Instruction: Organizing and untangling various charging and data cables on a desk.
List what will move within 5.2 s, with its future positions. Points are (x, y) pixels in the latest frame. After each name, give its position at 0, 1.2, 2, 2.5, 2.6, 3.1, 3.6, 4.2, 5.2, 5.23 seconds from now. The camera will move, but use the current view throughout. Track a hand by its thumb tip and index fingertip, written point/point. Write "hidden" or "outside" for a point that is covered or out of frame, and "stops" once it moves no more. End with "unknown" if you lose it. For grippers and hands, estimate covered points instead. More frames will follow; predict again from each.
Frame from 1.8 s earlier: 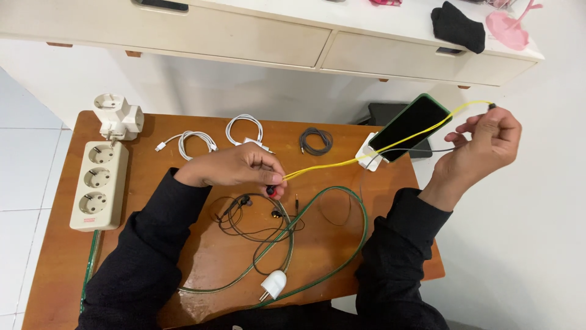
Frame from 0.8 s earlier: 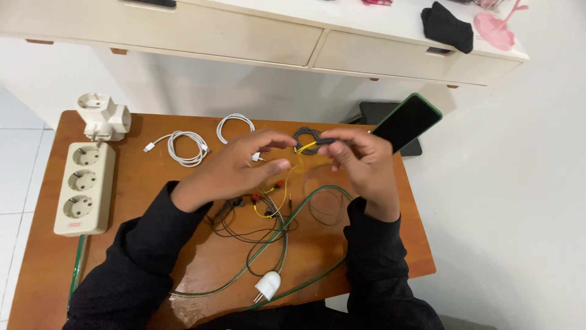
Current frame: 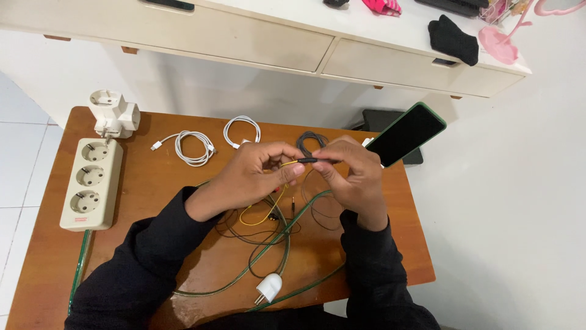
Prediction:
left hand: (301, 169)/(305, 166) (296, 164)/(302, 151) (295, 171)/(299, 159) (293, 162)/(299, 150) (293, 163)/(300, 150) (290, 164)/(294, 154) (288, 165)/(295, 155) stops
right hand: (311, 161)/(317, 152) (296, 168)/(307, 153) (299, 169)/(305, 160) (297, 169)/(307, 154) (300, 165)/(309, 154) (297, 166)/(305, 156) stops

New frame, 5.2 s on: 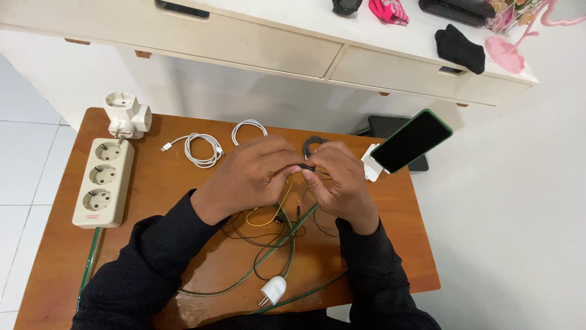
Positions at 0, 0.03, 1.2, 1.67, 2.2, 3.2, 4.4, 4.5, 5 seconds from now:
yellow and black wired earphones: (304, 169) (304, 169) (305, 165) (307, 166) (306, 163) (382, 135) (304, 170) (303, 170) (323, 188)
left hand: (291, 169)/(299, 161) (291, 169)/(299, 161) (293, 168)/(299, 160) (301, 170)/(302, 161) (301, 171)/(297, 167) (281, 147)/(277, 146) (284, 157)/(301, 167) (281, 155)/(299, 165) (302, 198)/(307, 219)
right hand: (300, 172)/(309, 164) (300, 173)/(309, 164) (301, 168)/(311, 161) (302, 165)/(313, 159) (311, 160)/(323, 155) (489, 129)/(492, 135) (301, 180)/(296, 143) (304, 180)/(296, 154) (358, 154)/(348, 151)

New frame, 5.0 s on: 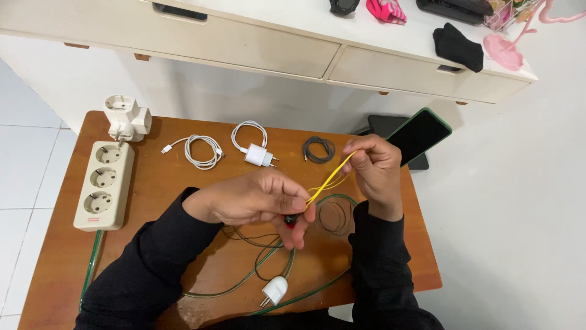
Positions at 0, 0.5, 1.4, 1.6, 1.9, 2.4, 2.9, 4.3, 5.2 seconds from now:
yellow and black wired earphones: (322, 187) (287, 155) (309, 174) (299, 170) (257, 139) (291, 151) (292, 171) (267, 143) (257, 120)
left hand: (301, 197)/(307, 218) (258, 129)/(277, 142) (303, 180)/(297, 195) (295, 166)/(297, 189) (231, 113)/(255, 119) (295, 153)/(287, 157) (292, 154)/(299, 179) (254, 115)/(274, 133) (249, 102)/(264, 111)
right hand: (357, 153)/(347, 150) (296, 160)/(289, 159) (318, 163)/(319, 161) (308, 159)/(305, 164) (275, 179)/(268, 176) (304, 173)/(306, 172) (307, 157)/(304, 162) (285, 165)/(276, 166) (422, 141)/(410, 142)

